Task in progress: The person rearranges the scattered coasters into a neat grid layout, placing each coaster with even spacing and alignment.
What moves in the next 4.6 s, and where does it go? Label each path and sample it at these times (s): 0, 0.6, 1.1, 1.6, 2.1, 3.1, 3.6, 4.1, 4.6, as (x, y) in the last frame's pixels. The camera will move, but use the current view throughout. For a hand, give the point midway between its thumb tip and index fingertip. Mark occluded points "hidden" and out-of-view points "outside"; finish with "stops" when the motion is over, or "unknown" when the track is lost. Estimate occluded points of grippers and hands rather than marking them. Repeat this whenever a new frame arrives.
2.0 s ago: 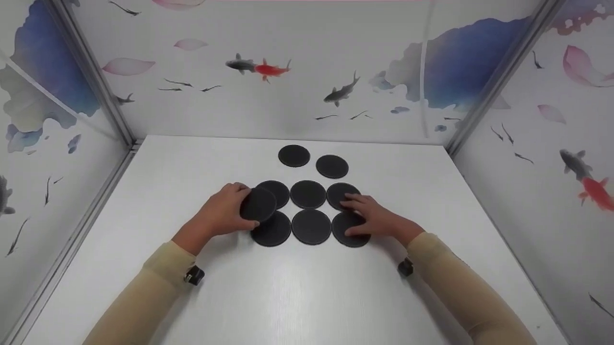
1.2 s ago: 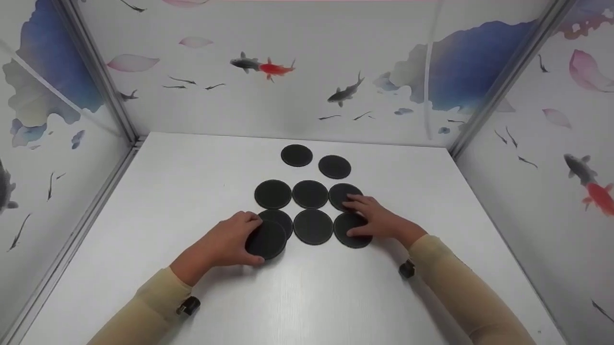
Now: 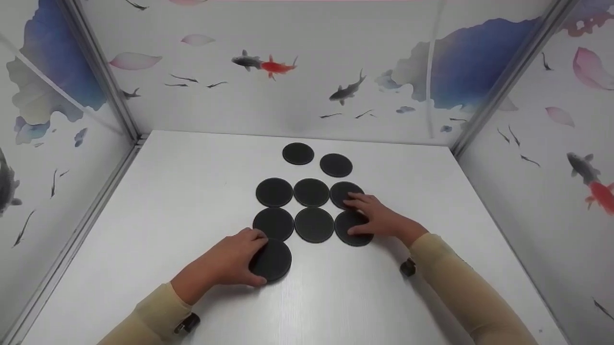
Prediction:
left hand: (272, 259) (273, 263) (273, 265) (272, 266) (276, 260) (284, 235) stops

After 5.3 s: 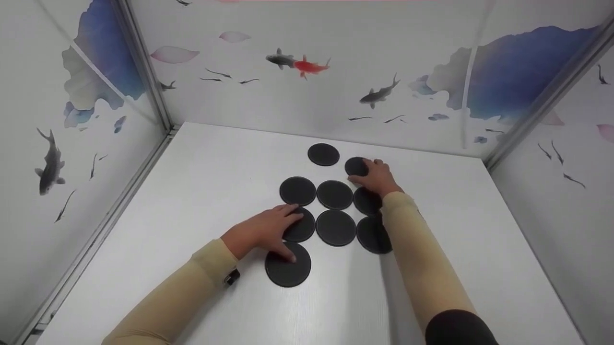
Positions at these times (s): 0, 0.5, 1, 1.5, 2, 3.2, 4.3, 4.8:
black round coaster: (361, 169) (361, 170) (358, 172) (356, 184) (352, 202) (335, 262) (334, 268) (334, 268)
right hand: (360, 170) (359, 171) (358, 173) (355, 187) (351, 204) (334, 266) (333, 273) (334, 274)

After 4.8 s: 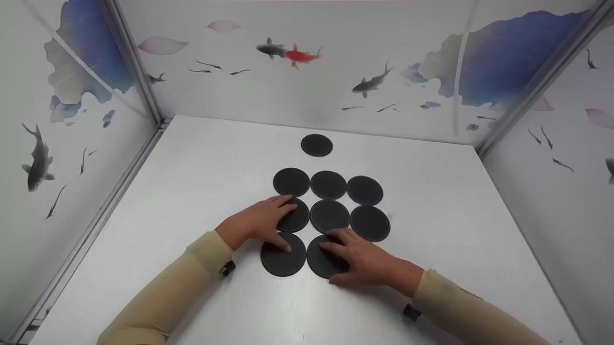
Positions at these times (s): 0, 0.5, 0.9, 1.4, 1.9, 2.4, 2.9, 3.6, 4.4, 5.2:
black round coaster: (317, 145) (317, 145) (317, 145) (317, 145) (317, 145) (316, 144) (316, 143) (316, 144) (318, 146) (328, 152)
right hand: (329, 262) (328, 262) (333, 228) (337, 168) (329, 148) (323, 147) (321, 145) (319, 148) (321, 151) (330, 157)

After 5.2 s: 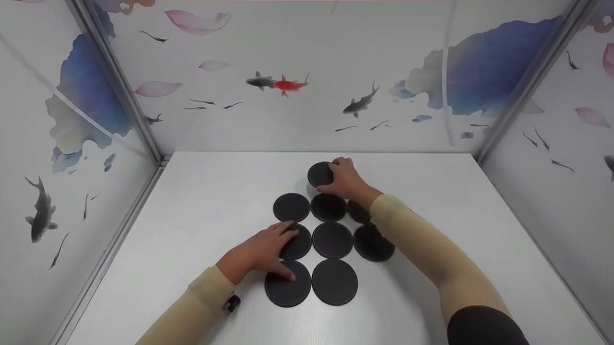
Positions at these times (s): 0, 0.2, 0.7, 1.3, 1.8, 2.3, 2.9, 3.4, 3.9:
black round coaster: (323, 175) (326, 182) (342, 200) (359, 226) (371, 249) (376, 268) (379, 276) (382, 282) (383, 284)
right hand: (328, 178) (331, 185) (344, 203) (362, 228) (374, 252) (379, 267) (381, 276) (383, 281) (384, 286)

